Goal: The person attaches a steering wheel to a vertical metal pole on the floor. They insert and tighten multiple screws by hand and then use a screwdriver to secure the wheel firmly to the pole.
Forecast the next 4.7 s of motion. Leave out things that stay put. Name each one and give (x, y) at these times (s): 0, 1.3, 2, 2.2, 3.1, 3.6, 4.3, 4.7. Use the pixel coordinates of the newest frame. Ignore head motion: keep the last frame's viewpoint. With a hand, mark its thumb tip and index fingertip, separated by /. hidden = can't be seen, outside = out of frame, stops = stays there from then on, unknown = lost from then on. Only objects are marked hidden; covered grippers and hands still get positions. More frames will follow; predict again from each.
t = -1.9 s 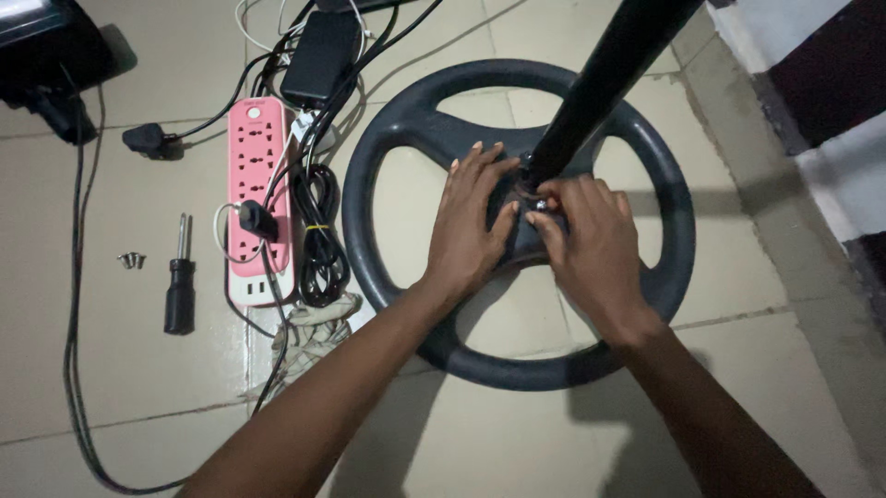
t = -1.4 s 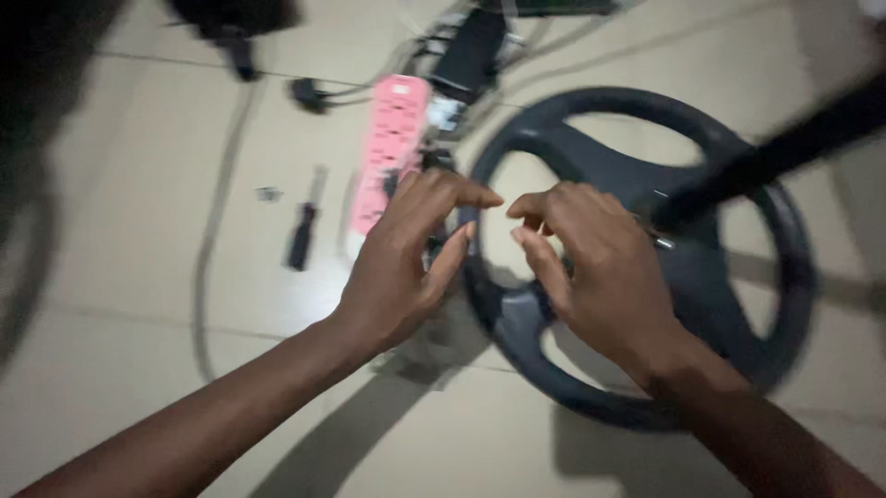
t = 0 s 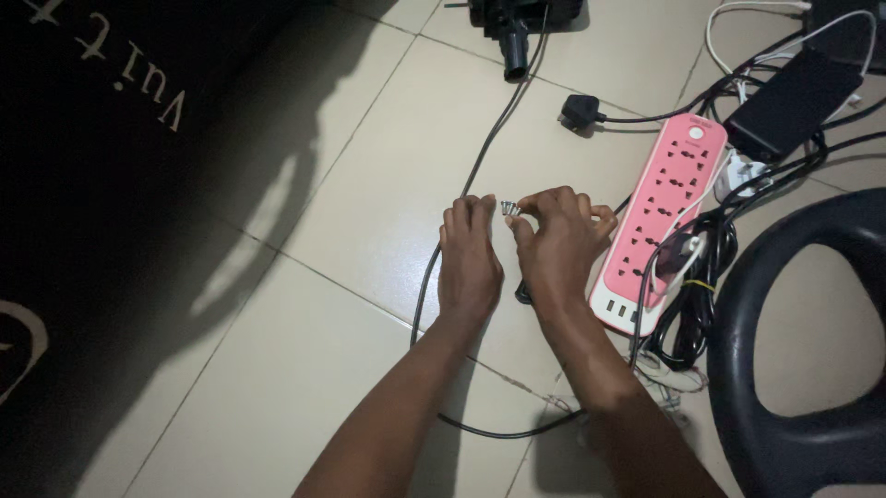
small silver screw: (516, 209) outside hidden hidden hidden hidden hidden hidden
left hand: (484, 236)/(490, 198) outside outside outside outside outside outside outside
right hand: (511, 218)/(522, 210) outside outside outside outside outside outside outside

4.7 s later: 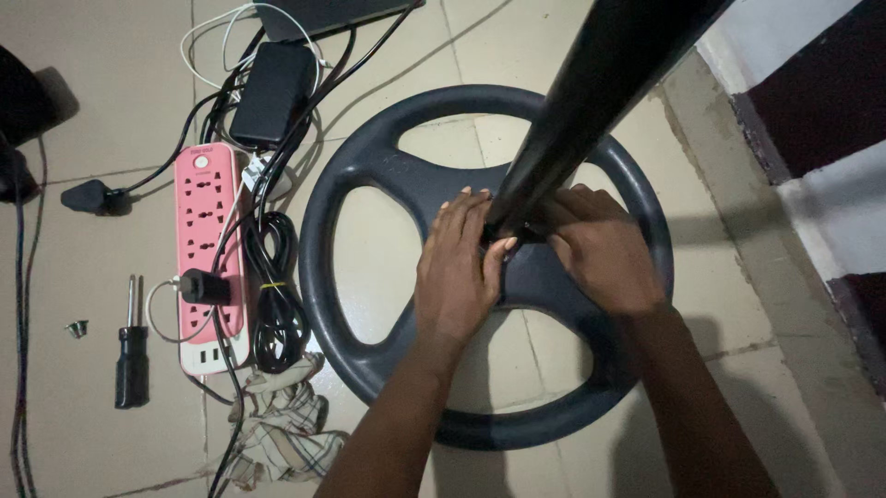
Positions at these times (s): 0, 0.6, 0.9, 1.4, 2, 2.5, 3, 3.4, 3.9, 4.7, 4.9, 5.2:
small silver screw: hidden hidden hidden (529, 226) hidden hidden hidden hidden hidden (520, 209) stops
left hand: (508, 239)/(485, 198) (510, 238)/(485, 198) (509, 239)/(487, 199) (509, 239)/(486, 200) (511, 239)/(487, 198) (512, 237)/(487, 200) (512, 239)/(487, 198) (512, 236)/(484, 197) (514, 234)/(488, 196) (488, 265)/(462, 225) (470, 290)/(449, 245) (381, 382)/(362, 332)
right hand: (549, 236)/(544, 225) (544, 237)/(538, 222) (542, 241)/(533, 214) (531, 244)/(533, 205) (552, 241)/(531, 206) (544, 234)/(526, 203) (546, 243)/(542, 221) (523, 245)/(532, 214) (534, 255)/(534, 214) (542, 270)/(540, 242) (543, 267)/(534, 247) (364, 359)/(349, 344)

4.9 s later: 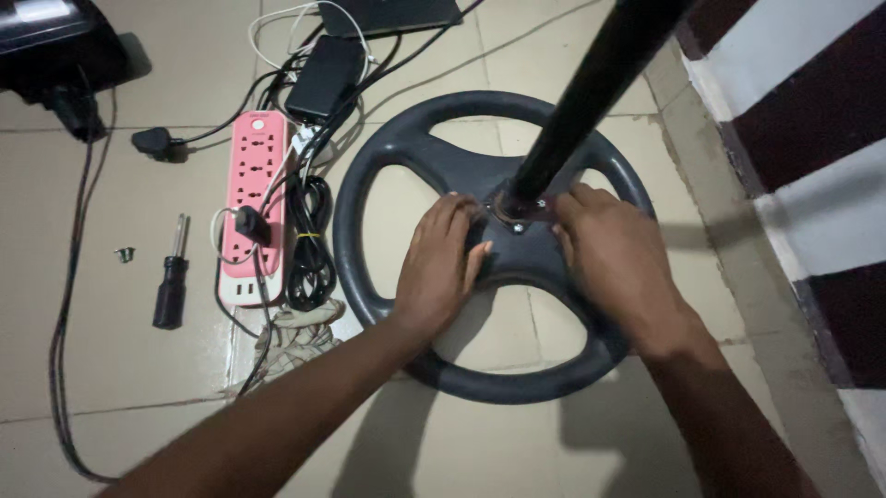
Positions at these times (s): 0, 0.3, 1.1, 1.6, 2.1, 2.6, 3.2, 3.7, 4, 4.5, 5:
small silver screw: (129, 253) (129, 253) (129, 253) (129, 253) (137, 254) (140, 257) (202, 314) hidden hidden hidden hidden
left hand: (488, 248)/(475, 206) (406, 305)/(395, 260) (80, 307)/(47, 271) (106, 305)/(73, 268) (101, 305)/(73, 266) (92, 304)/(55, 269) (67, 320)/(30, 282) (376, 196)/(378, 155) (463, 173)/(464, 146) (467, 175)/(465, 150) (469, 187)/(452, 149)
right hand: (556, 230)/(550, 213) (399, 273)/(389, 257) (76, 268)/(65, 243) (80, 266)/(69, 241) (87, 260)/(89, 246) (86, 267)/(90, 252) (151, 323)/(168, 306) (578, 247)/(554, 254) (554, 223)/(535, 219) (534, 207)/(531, 196) (544, 191)/(537, 174)

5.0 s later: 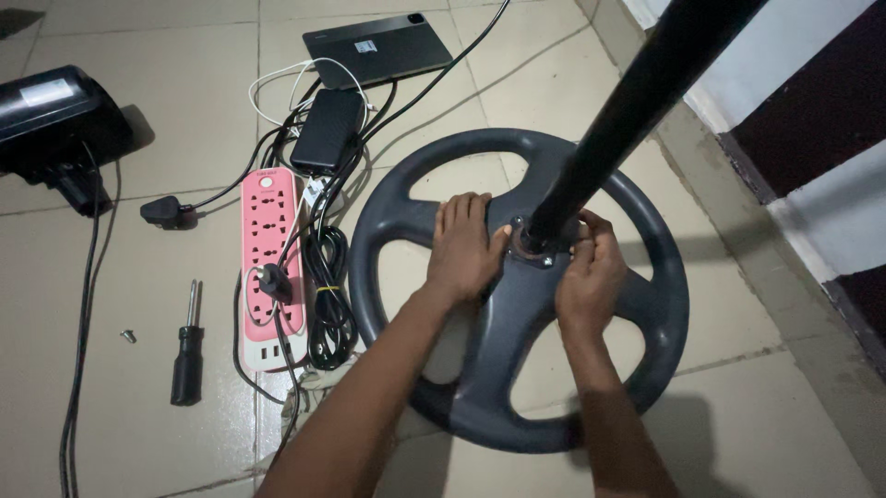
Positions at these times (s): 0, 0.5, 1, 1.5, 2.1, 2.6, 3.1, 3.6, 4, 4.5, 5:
small silver screw: hidden hidden hidden hidden hidden hidden (601, 275) (527, 268) (511, 265) stops
left hand: (507, 229)/(485, 193) (504, 246)/(472, 213) stops
right hand: (588, 228)/(577, 212) (581, 225)/(563, 232) (595, 246)/(598, 235) (588, 267)/(582, 258) (517, 257)/(535, 233) (519, 258)/(536, 232) (592, 272)/(590, 249) (537, 275)/(533, 266) (522, 267)/(518, 267) (516, 263)/(515, 264) (516, 273)/(520, 263)

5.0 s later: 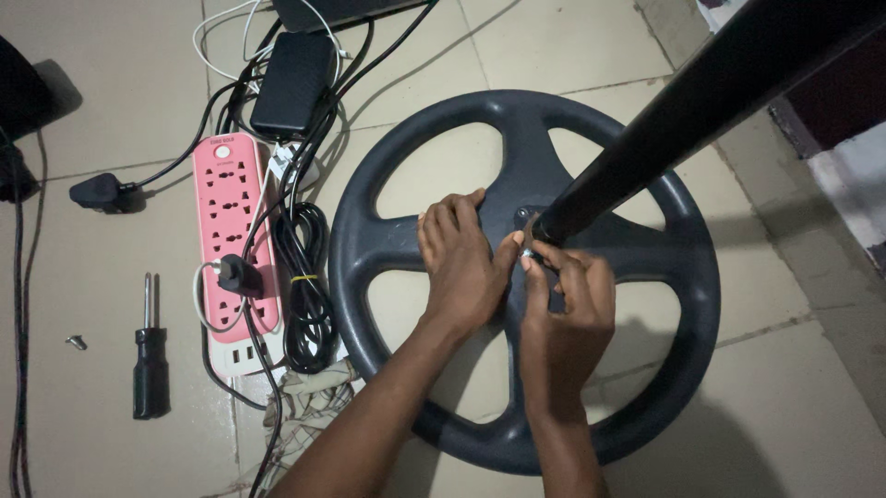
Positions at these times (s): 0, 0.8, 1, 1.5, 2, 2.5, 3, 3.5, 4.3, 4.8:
left hand: (521, 237)/(476, 192) (521, 237)/(476, 193) (520, 237)/(475, 191) (517, 237)/(476, 190) (515, 239)/(474, 192) (517, 239)/(475, 192) (517, 238)/(474, 190) (517, 238)/(477, 188) (509, 243)/(485, 195) (537, 265)/(518, 258)
right hand: (533, 265)/(537, 254) (529, 259)/(527, 251) (530, 258)/(533, 259) (528, 261)/(531, 261) (524, 263)/(535, 269) (525, 268)/(531, 256) (527, 261)/(529, 259) (524, 263)/(535, 272) (543, 243)/(563, 236) (541, 238)/(556, 239)

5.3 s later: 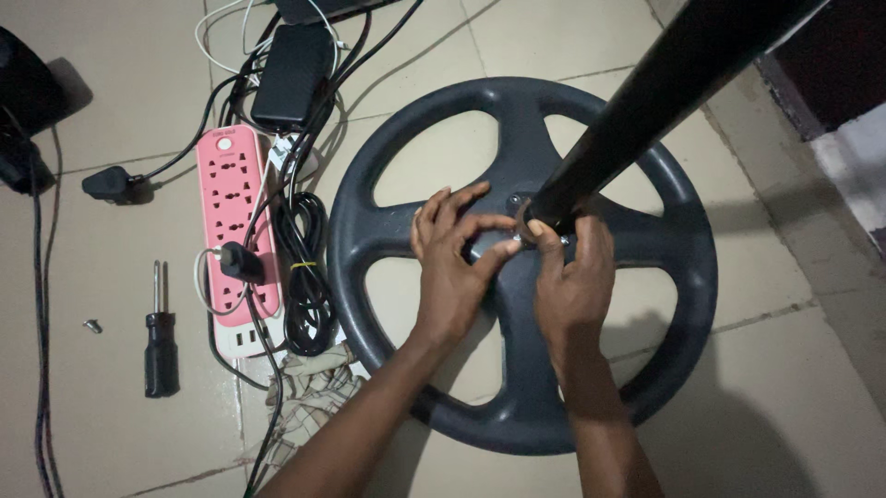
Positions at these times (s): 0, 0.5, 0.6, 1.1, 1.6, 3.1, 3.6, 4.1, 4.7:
left hand: (522, 250)/(514, 233) (517, 243)/(520, 238) (528, 251)/(505, 233) (529, 253)/(505, 240) (524, 246)/(511, 241) (510, 240)/(513, 241) (483, 238)/(501, 220) (192, 375)/(189, 347) (103, 404)/(61, 369)
right hand: (538, 225)/(554, 221) (536, 224)/(556, 210) (536, 224)/(554, 218) (537, 222)/(553, 219) (534, 223)/(552, 219) (535, 222)/(557, 216) (521, 226)/(580, 191) (274, 367)/(261, 339) (62, 347)/(46, 328)

